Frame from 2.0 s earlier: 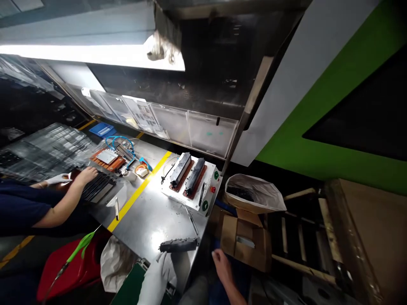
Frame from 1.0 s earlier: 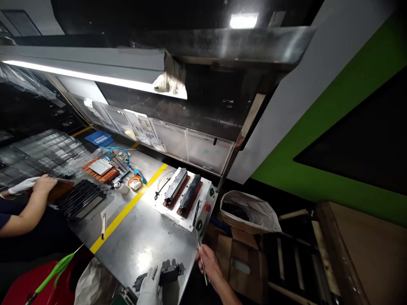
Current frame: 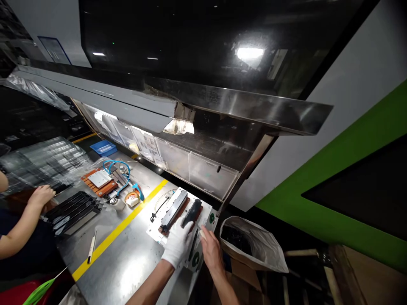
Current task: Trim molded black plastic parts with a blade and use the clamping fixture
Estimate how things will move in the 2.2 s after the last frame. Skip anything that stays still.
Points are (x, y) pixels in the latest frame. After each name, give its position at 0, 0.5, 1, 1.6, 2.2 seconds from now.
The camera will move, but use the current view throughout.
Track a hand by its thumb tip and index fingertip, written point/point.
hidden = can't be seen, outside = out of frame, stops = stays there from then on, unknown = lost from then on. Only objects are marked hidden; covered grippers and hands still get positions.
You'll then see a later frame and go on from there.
left hand: (189, 231)/(191, 222) (191, 224)/(194, 216) (190, 222)/(195, 215) (192, 220)/(195, 209) (183, 239)/(183, 228)
right hand: (203, 237)/(201, 226) (200, 222)/(195, 215) (201, 219)/(195, 213) (201, 217)/(195, 211) (193, 240)/(186, 230)

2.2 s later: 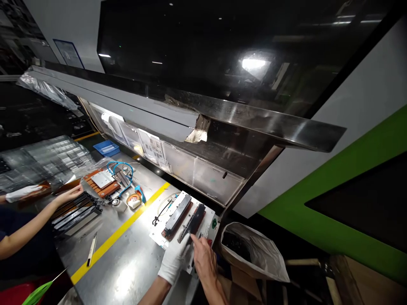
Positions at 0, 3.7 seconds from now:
left hand: (186, 243)/(187, 232) outside

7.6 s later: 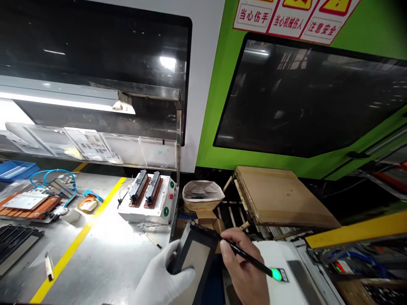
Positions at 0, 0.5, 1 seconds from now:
black marker pen: (240, 252) (231, 243) (234, 242)
left hand: (190, 267)/(193, 247) (192, 274)/(198, 256) (191, 278)/(196, 258)

